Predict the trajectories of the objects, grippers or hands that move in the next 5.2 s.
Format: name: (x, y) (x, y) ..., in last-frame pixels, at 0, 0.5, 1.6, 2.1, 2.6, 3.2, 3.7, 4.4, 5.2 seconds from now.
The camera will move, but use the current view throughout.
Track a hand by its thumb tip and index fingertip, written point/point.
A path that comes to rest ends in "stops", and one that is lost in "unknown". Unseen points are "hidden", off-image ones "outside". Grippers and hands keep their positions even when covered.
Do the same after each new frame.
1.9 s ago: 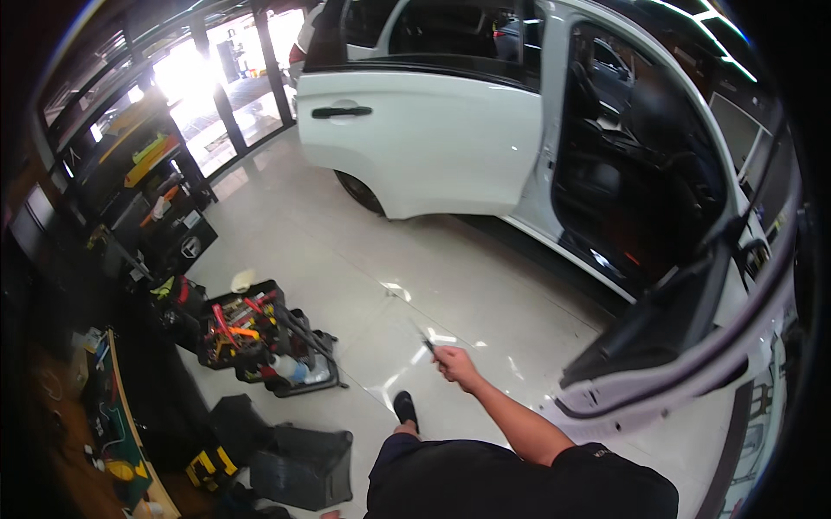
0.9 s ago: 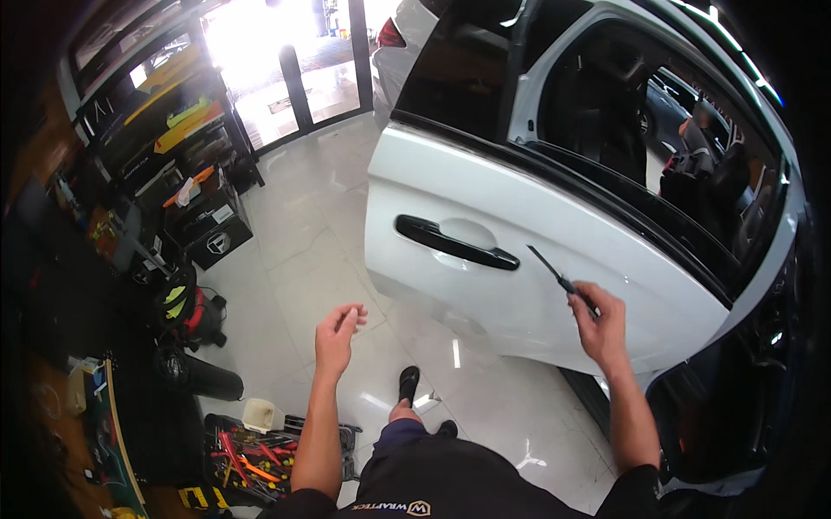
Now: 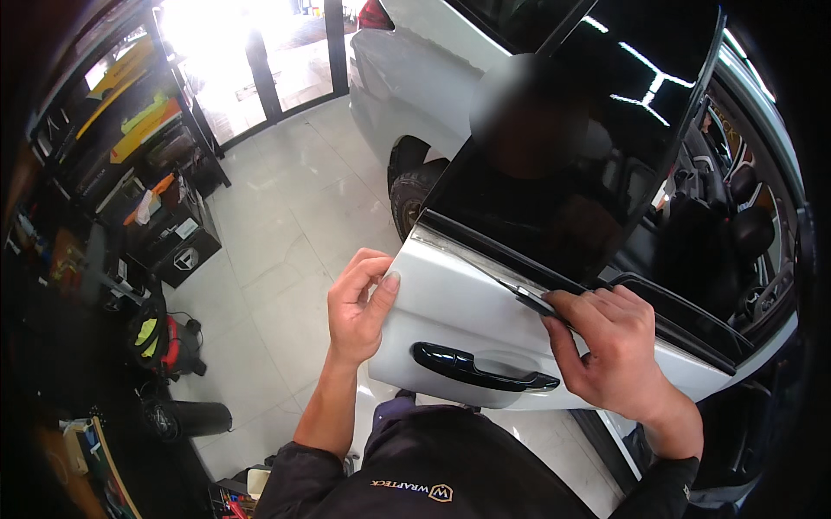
slim utility knife: (530, 300) (500, 285) (552, 312) (600, 328) (629, 338) (645, 354) (661, 354) (677, 363) (695, 367)
white rear car door with black handle: (584, 331) (586, 332) (567, 342) (565, 354) (564, 357) (542, 354) (532, 344) (537, 343) (543, 342)
left hand: (396, 279)/(401, 264) (406, 262)/(408, 266) (384, 271)/(382, 287) (364, 257)/(370, 271) (341, 252)/(355, 255) (316, 249)/(336, 237) (293, 244)/(309, 220) (299, 241)/(303, 221) (294, 233)/(284, 221)
right hand: (556, 321)/(555, 306) (525, 307)/(529, 298) (595, 346)/(583, 306) (630, 358)/(625, 327) (655, 363)/(652, 337) (666, 373)/(664, 350) (680, 369)/(680, 351) (691, 376)/(693, 360) (705, 376)/(707, 366)

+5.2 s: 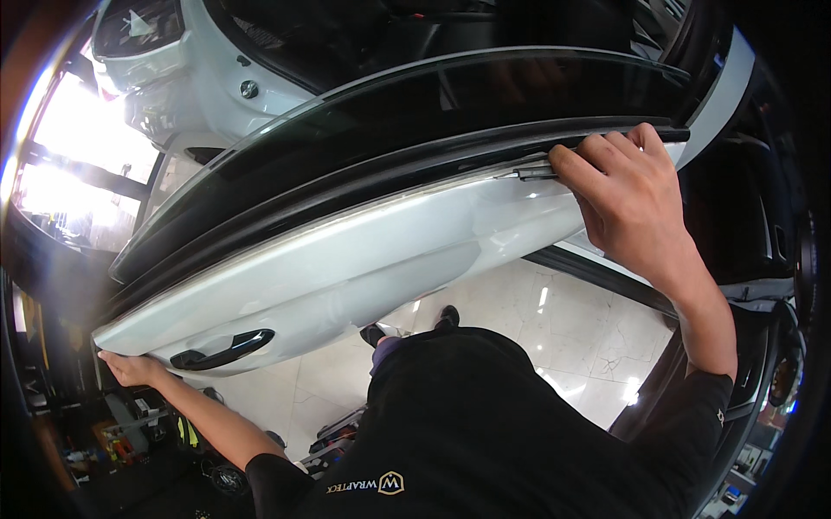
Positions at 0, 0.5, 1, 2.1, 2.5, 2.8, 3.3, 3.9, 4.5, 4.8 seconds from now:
slim utility knife: (535, 173) (577, 164) (606, 160) (650, 153) (661, 157) (670, 159) (670, 156) (679, 157) stops
white rear car door with black handle: (357, 240) (392, 227) (420, 218) (465, 208) (454, 206) (461, 207) (476, 202) (544, 175) stops
left hand: (101, 354)/(105, 343) (105, 353)/(104, 347) (101, 354)/(105, 351) (94, 361)/(92, 360) (96, 354)/(100, 352) (102, 352)/(103, 352) (112, 361)/(111, 363) (170, 395)/(162, 396) (171, 386)/(159, 384) (166, 387)/(154, 384)
right hand: (583, 175)/(560, 158) (618, 171)/(600, 153) (637, 166)/(627, 151) (670, 161)/(666, 145) (676, 165)/(672, 149) (687, 167)/(681, 151) (692, 169)/(686, 150) (696, 168)/(693, 152) (697, 169)/(696, 154) (700, 171)/(699, 156)

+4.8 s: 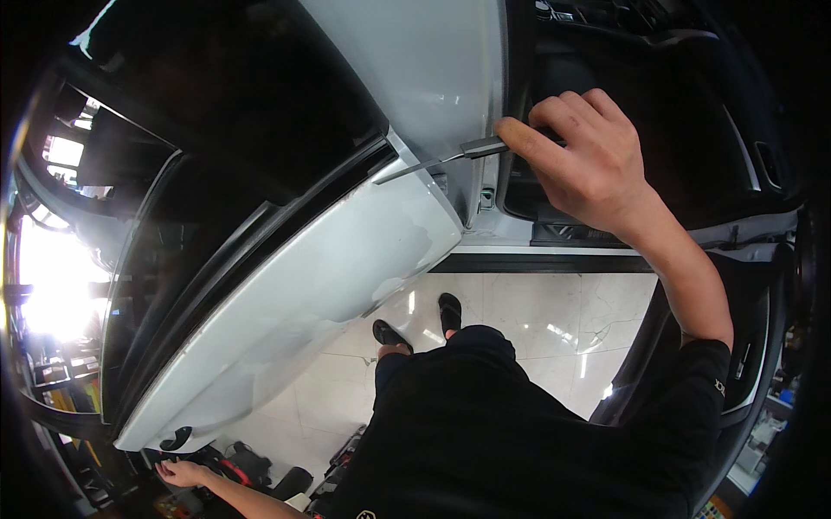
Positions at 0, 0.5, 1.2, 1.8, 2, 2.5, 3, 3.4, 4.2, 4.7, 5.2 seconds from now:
slim utility knife: (482, 148) (492, 146) (487, 174) (449, 208) (446, 209) (453, 212) (487, 221) (478, 206) (467, 190) (478, 178) (481, 178)
white rear car door with black handle: (223, 324) (223, 324) (217, 325) (205, 344) (202, 343) (200, 344) (200, 344) (221, 323) (213, 334) stops
left hand: (161, 463)/(156, 462) (143, 457)/(137, 456) (130, 445)/(123, 447) (116, 441)/(105, 437) (110, 435)/(100, 431) (113, 440)/(105, 436) (108, 453)/(100, 450) (122, 437)/(100, 428) (273, 441)/(214, 425) (291, 420)/(228, 396) (301, 412)/(242, 381)
right hand: (540, 145)/(508, 130) (552, 145)/(524, 130) (518, 191)/(510, 172) (468, 218)/(466, 201) (464, 220)/(462, 203) (476, 222)/(470, 207) (487, 228)/(485, 207) (473, 224)/(465, 215) (450, 233)/(418, 192) (450, 219)/(417, 182) (458, 206)/(417, 180)

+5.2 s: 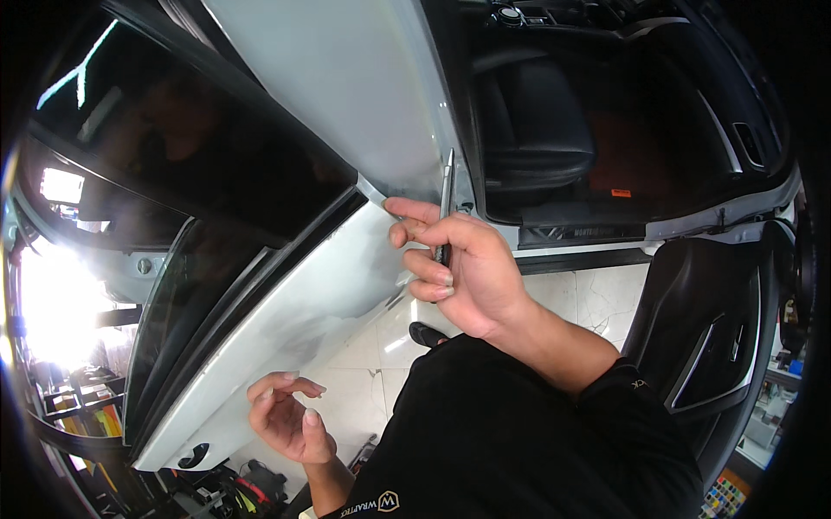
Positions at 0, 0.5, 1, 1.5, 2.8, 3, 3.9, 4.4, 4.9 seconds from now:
slim utility knife: (445, 205) (436, 199) (436, 222) (440, 210) (450, 210) (446, 213) (455, 208) stops
left hand: (312, 412)/(261, 388) (332, 398)/(283, 372) (441, 365)/(395, 343) (468, 372)/(427, 358) (471, 370)/(430, 355) (472, 365)/(434, 349) (474, 366)/(437, 350) (476, 367)/(439, 351) (478, 356)/(437, 336)
right hand: (426, 232)/(393, 210) (414, 227)/(386, 204) (423, 253)/(386, 228) (434, 246)/(379, 219) (451, 246)/(381, 215) (446, 244)/(376, 213) (453, 242)/(385, 217) stops

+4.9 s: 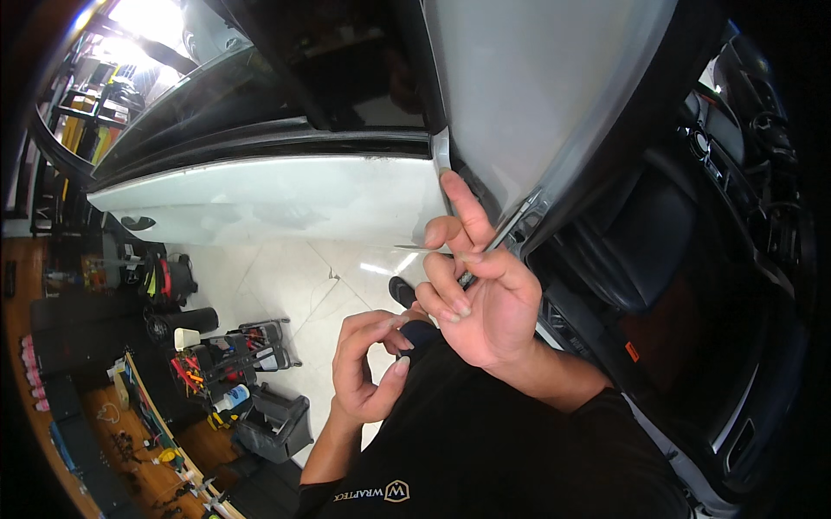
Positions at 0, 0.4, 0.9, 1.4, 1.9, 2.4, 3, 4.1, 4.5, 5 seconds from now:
slim utility knife: (501, 235) (394, 291) (410, 309) (419, 310) (419, 300) (425, 300) (413, 303) (408, 291) (409, 292) (417, 298)
left hand: (400, 363)/(385, 317) (404, 288)/(436, 274) (421, 313)/(415, 314) (422, 316)/(434, 313) (424, 306)/(437, 305) (431, 309)/(442, 307) (421, 309)/(425, 309) (417, 299)/(418, 299) (417, 300)/(419, 300) (426, 306)/(431, 305)
right hand: (475, 256)/(442, 179) (426, 310)/(414, 288) (480, 187)/(450, 190) (472, 186)/(442, 195) (464, 194)/(445, 194) (469, 191)/(442, 195) (464, 189)/(437, 193) (467, 185)/(445, 193) (456, 184)/(442, 190) (458, 192)/(450, 193)

